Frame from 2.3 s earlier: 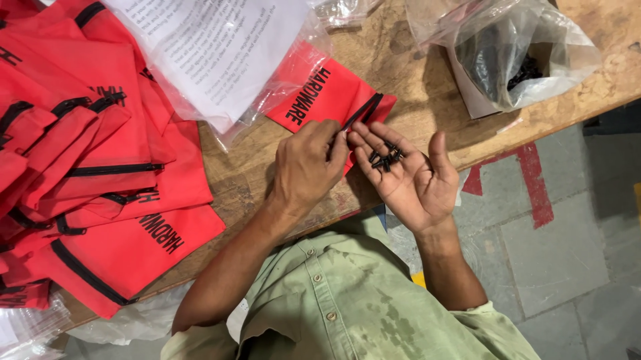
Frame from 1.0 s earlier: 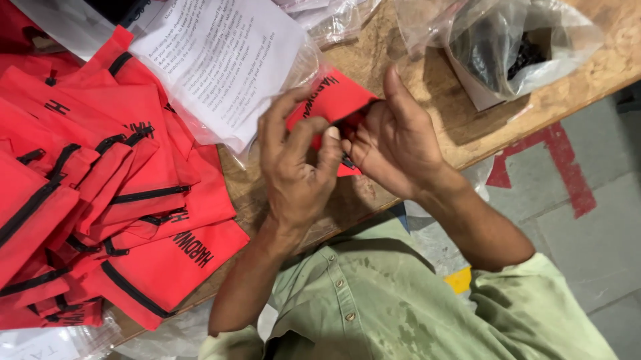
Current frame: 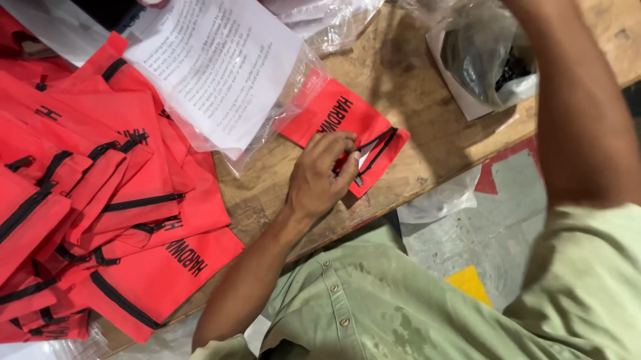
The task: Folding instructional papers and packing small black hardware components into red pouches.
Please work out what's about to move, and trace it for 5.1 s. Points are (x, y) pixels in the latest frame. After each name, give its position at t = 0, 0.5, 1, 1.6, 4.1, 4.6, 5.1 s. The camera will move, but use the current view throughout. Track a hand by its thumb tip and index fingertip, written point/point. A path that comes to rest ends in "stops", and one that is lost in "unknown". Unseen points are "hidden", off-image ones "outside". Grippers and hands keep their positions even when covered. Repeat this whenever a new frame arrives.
left hand: (356, 156)/(351, 147) (358, 159)/(353, 150) (354, 158)/(349, 148) (347, 146)/(338, 143) unknown

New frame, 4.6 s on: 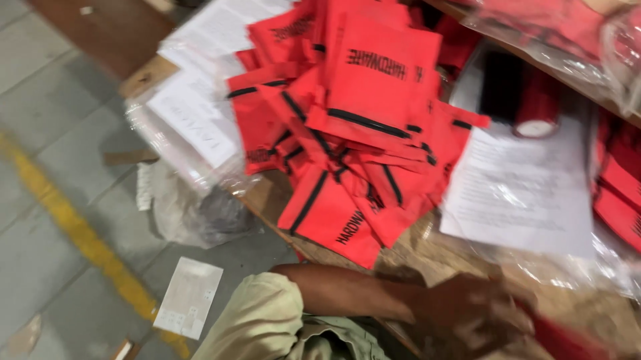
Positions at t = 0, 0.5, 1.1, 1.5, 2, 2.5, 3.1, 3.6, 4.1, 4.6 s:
left hand: (508, 344)/(525, 325) (492, 320)/(513, 303) (481, 334)/(514, 325) (487, 326)/(503, 317) (495, 332)/(512, 322) (506, 342)/(513, 334) (488, 331)/(495, 322) (490, 331)/(499, 322) (497, 315)/(503, 313) (486, 321)/(493, 319)

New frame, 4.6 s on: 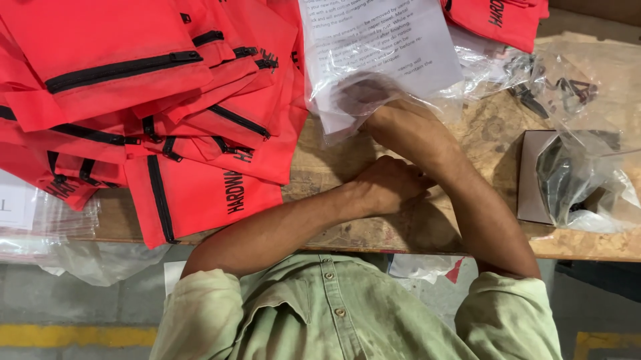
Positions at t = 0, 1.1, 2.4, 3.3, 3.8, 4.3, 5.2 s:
printed white instruction sheets: hidden (391, 83) (449, 161) (453, 175) (469, 196) (434, 202) (399, 170)
clear plastic sleeve of printed papers: (379, 48) (386, 56) (386, 56) (386, 56) (386, 56) (389, 55) outside
left hand: (420, 192)/(425, 182) (430, 191)/(434, 188) (382, 154)/(411, 116) (400, 136)/(399, 107) (406, 141)/(416, 134) (402, 161)/(426, 151) (400, 146)/(409, 151)
right hand: (373, 118)/(343, 104) (403, 186)/(413, 170) (478, 186)/(513, 171) (514, 208)/(563, 201) (488, 225)/(543, 226) (443, 61)/(453, 46) outside

